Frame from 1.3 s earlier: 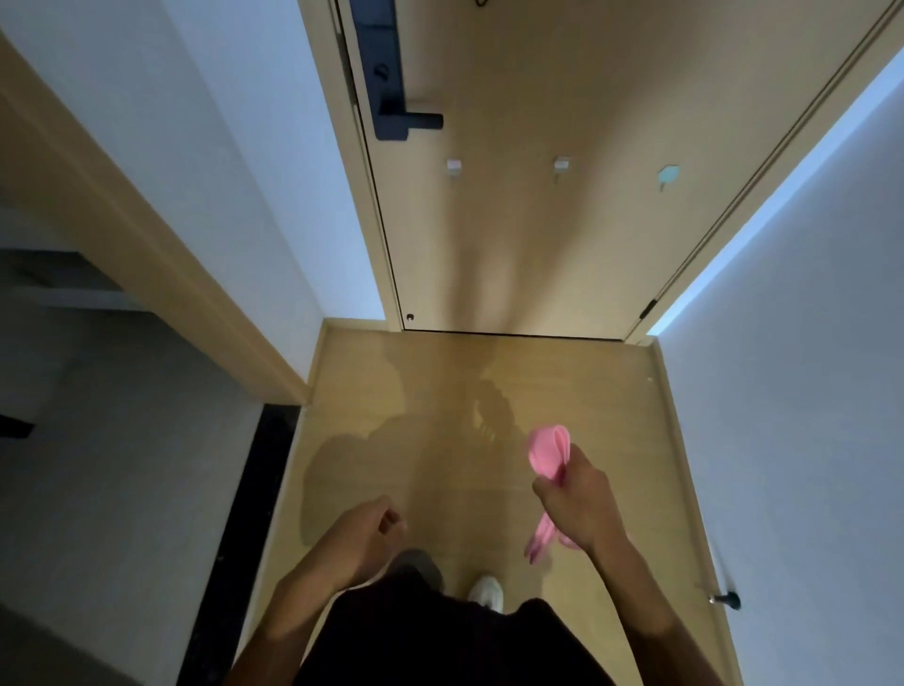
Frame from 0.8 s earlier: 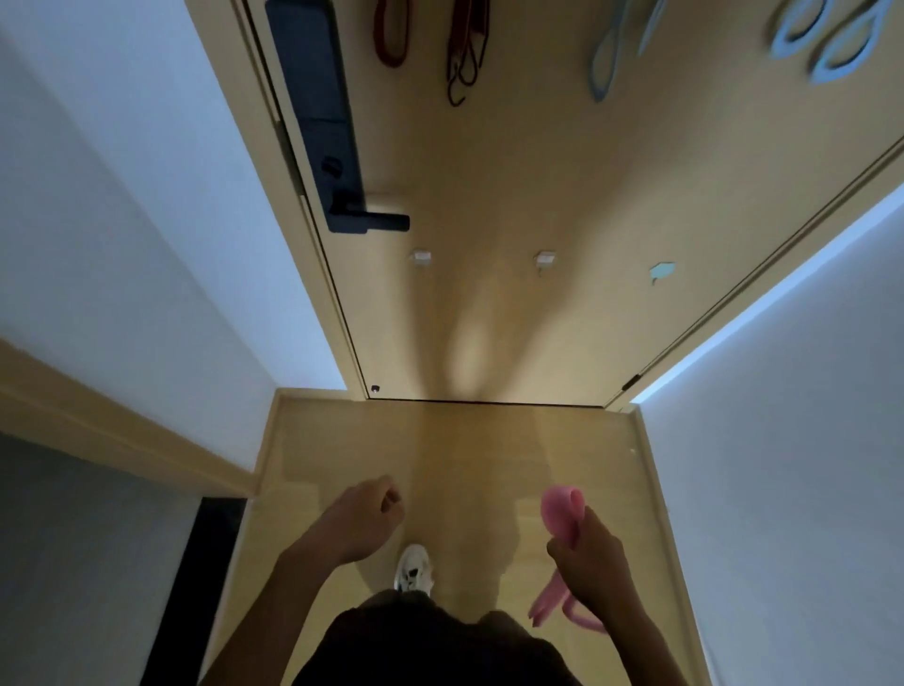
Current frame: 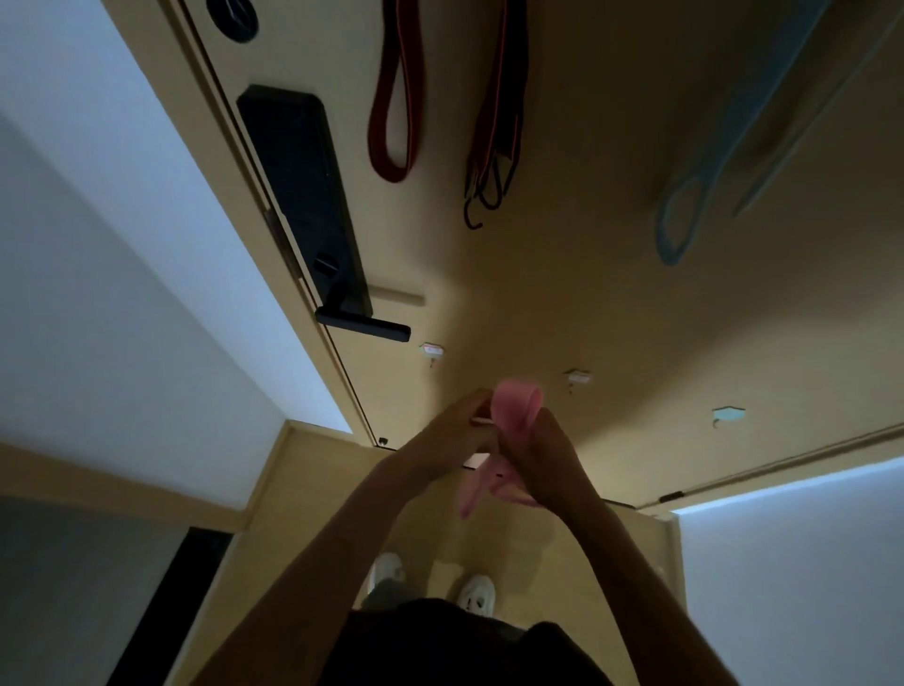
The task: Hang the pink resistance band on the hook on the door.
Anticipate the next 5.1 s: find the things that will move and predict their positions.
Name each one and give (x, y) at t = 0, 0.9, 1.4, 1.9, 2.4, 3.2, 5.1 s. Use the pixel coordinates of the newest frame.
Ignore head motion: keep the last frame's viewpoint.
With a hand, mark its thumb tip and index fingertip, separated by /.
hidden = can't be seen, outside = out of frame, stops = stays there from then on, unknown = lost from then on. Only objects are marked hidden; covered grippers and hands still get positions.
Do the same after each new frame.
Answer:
pink resistance band: (516, 396) (419, 383) (427, 383) (439, 386) (435, 373) (438, 353) (430, 369)
pink resistance band: (513, 413) (428, 405) (429, 393) (435, 400) (429, 399) (436, 386) (425, 407)
left hand: (498, 442)/(515, 411) (418, 410)/(414, 401) (432, 401)/(423, 388) (428, 385)/(427, 382) (420, 382)/(421, 374) (423, 365)/(419, 354) (429, 410)/(430, 402)
right hand: (475, 429)/(494, 428) (449, 393)/(448, 397) (442, 390)/(441, 386) (444, 392)/(445, 391) (446, 397)/(437, 382) (449, 368)/(452, 362) (425, 416)/(429, 407)

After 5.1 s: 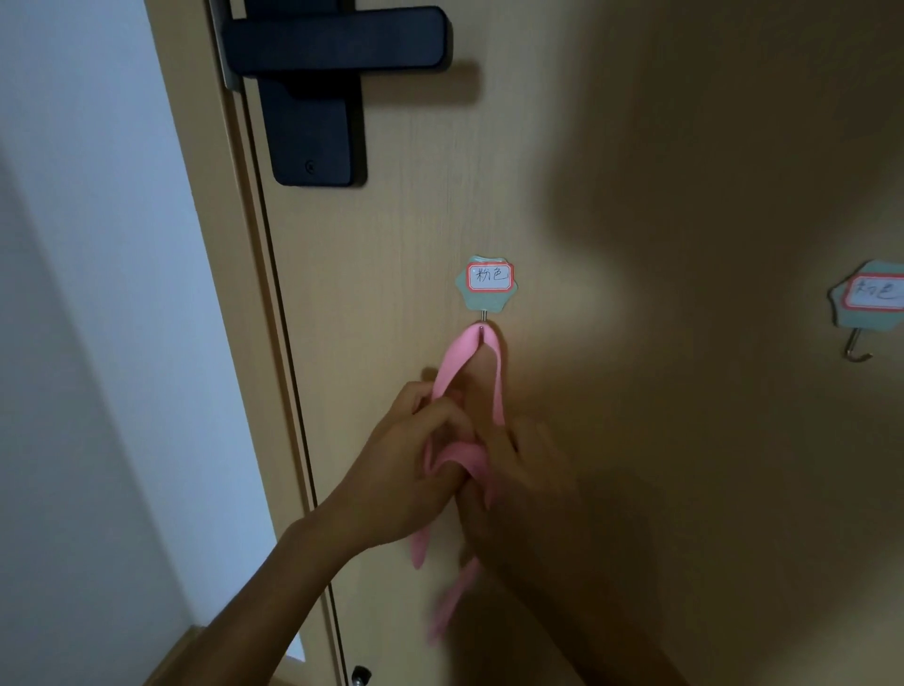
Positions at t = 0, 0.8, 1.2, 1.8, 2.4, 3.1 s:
pink resistance band: (463, 455) (607, 485) (841, 415) (895, 344) (863, 358) (856, 352)
left hand: (474, 452)/(476, 437) (593, 480)/(615, 471) (823, 411)/(791, 383) (836, 359)/(848, 322) (830, 389)/(803, 413) (736, 455)/(713, 468)
right hand: (462, 483)/(472, 463) (583, 508)/(587, 482) (874, 447)/(861, 409) outside (885, 436)/(867, 410) (858, 484)/(869, 453)

